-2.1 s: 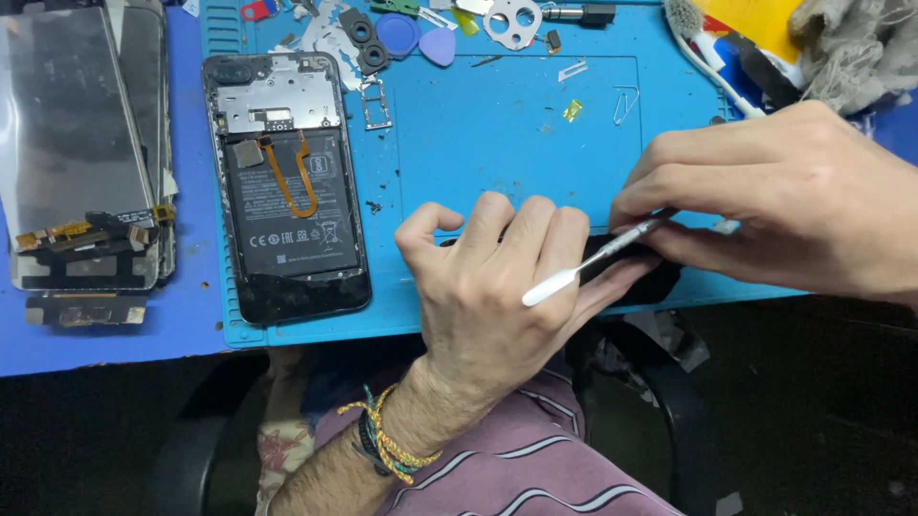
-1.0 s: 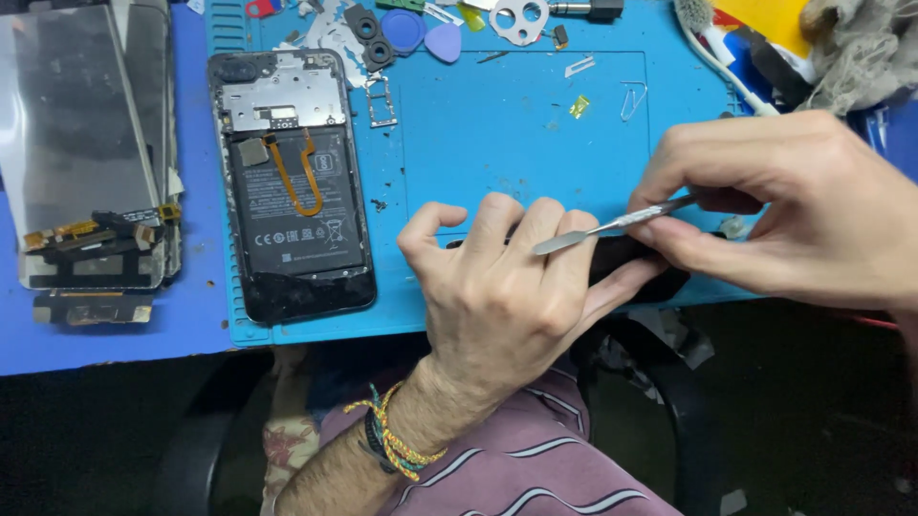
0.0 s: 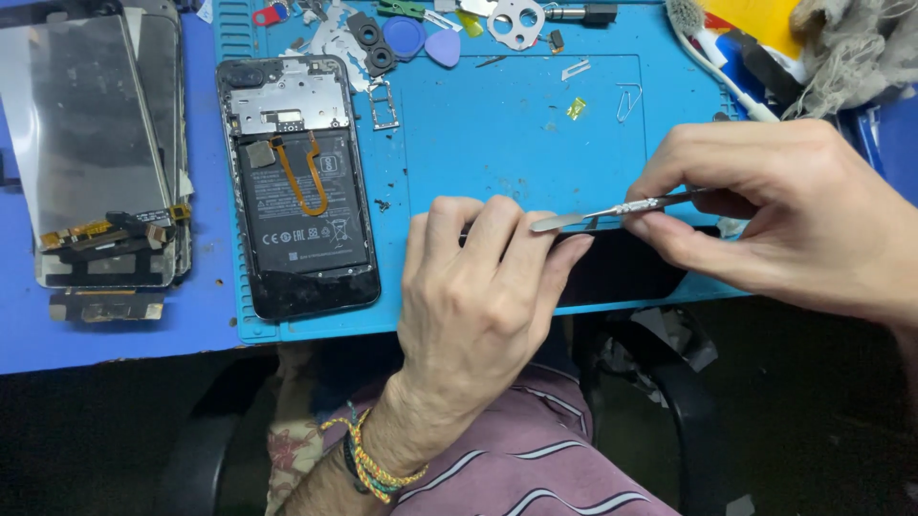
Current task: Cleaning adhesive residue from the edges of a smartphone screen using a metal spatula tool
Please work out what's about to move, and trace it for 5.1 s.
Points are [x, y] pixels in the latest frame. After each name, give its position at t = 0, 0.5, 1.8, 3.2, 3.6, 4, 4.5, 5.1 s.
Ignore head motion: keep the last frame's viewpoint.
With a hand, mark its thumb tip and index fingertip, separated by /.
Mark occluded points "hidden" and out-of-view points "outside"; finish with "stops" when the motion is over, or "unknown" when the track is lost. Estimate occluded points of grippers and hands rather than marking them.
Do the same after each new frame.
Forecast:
black smartphone screen panel: [595, 268] [593, 269] [567, 256] [584, 260] [586, 255] [597, 257] [591, 257] [586, 255]
metal spatula tool: [653, 204] [620, 207] [612, 195] [671, 194] [647, 199] [648, 210] [636, 206] [757, 121]
left hand: [590, 238]/[542, 235] [584, 242]/[542, 235] [613, 253]/[538, 242] [621, 255]/[546, 237] [621, 255]/[551, 227] [627, 255]/[579, 229] [626, 259]/[578, 225] [629, 278]/[570, 222]
right hand: [633, 219]/[636, 218] [608, 225]/[611, 218] [599, 219]/[615, 225] [646, 218]/[653, 217] [630, 219]/[634, 221] [622, 239]/[625, 226] [614, 238]/[619, 223] [691, 142]/[692, 161]

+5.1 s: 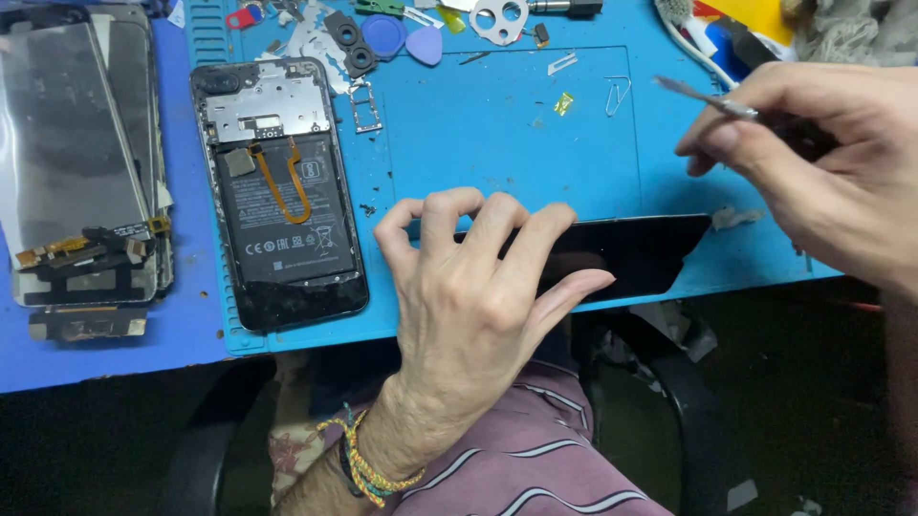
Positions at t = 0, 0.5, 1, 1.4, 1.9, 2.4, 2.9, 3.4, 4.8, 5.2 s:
black smartphone screen panel: [574, 255] [579, 260] [573, 262] [577, 276] [566, 276] [564, 277] [562, 291] [564, 278] [558, 289] [554, 296]
metal spatula tool: [746, 112] [646, 193] [643, 204] [629, 212] [598, 199] [611, 203] [544, 218] [597, 201] [573, 209] [505, 219]
left hand: [619, 277]/[557, 222] [619, 305]/[560, 215] [626, 298]/[557, 191] [577, 252]/[505, 245] [571, 257]/[508, 233] [566, 259]/[478, 242] [566, 263]/[479, 231] [566, 264]/[483, 229] [565, 265]/[480, 207] [555, 262]/[469, 199]
right hand: [679, 135]/[680, 155] [616, 229]/[624, 207] [606, 240]/[617, 229] [600, 229]/[608, 233] [564, 221]/[577, 227] [578, 212]/[587, 228] [535, 224]/[533, 237] [561, 214]/[570, 232] [546, 224]/[553, 244] [493, 233]/[508, 252]

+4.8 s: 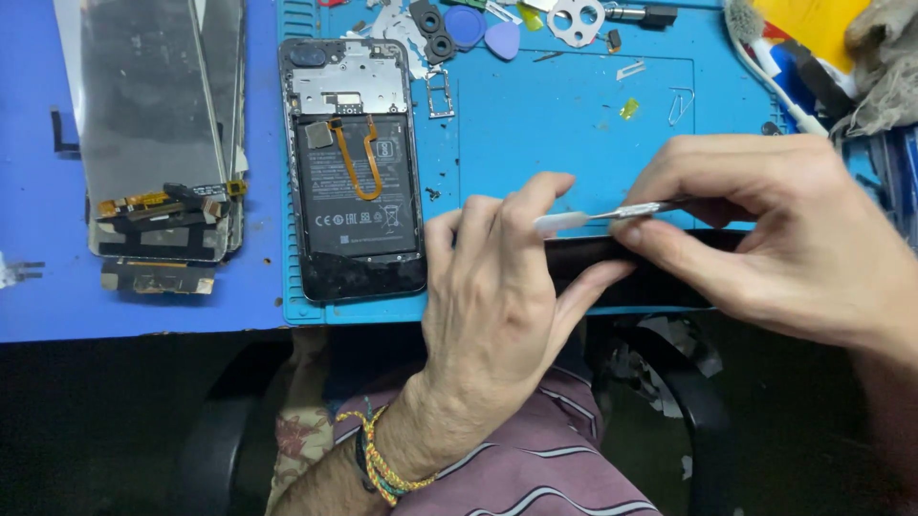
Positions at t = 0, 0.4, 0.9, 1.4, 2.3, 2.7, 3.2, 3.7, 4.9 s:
black smartphone screen panel: [624, 285] [618, 292] [591, 257] [619, 250] [577, 262] [615, 262] [583, 271] [635, 268] [782, 227]
metal spatula tool: [650, 208] [583, 212] [629, 210] [569, 213] [595, 206] [662, 204] [595, 220] [806, 226] [708, 306]
left hand: [627, 263]/[558, 198] [617, 260]/[545, 190] [619, 270]/[541, 182] [610, 261]/[532, 178] [616, 268]/[533, 209] [623, 278]/[538, 174] [621, 273]/[570, 205] [632, 280]/[562, 202] [842, 241]/[799, 211]
right hand: [621, 221]/[624, 241] [571, 224]/[581, 244] [595, 223]/[607, 243] [550, 228]/[566, 240] [569, 223]/[584, 239] [628, 217]/[641, 232] [593, 229]/[601, 240] [759, 230]/[755, 240] [691, 300]/[695, 283]

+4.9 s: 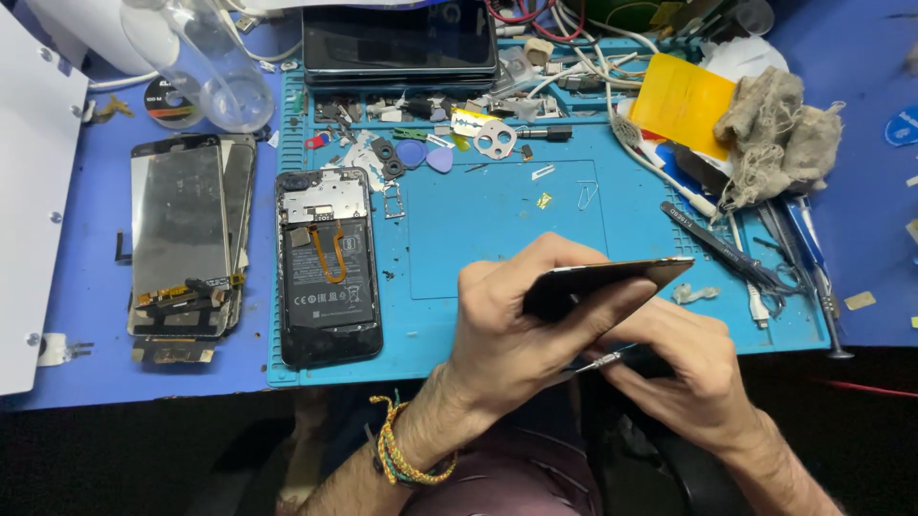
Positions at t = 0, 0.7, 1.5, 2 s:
black smartphone screen panel: [595, 287] [568, 274] [571, 289] [477, 241]
metal spatula tool: [610, 357] [607, 350] [758, 244] [732, 195]
left hand: [632, 295]/[608, 274] [599, 264]/[594, 259] [586, 260]/[606, 253] [406, 226]/[440, 167]
right hand: [598, 353]/[595, 337] [600, 348]/[599, 330] [697, 182]/[675, 198] [721, 193]/[701, 158]

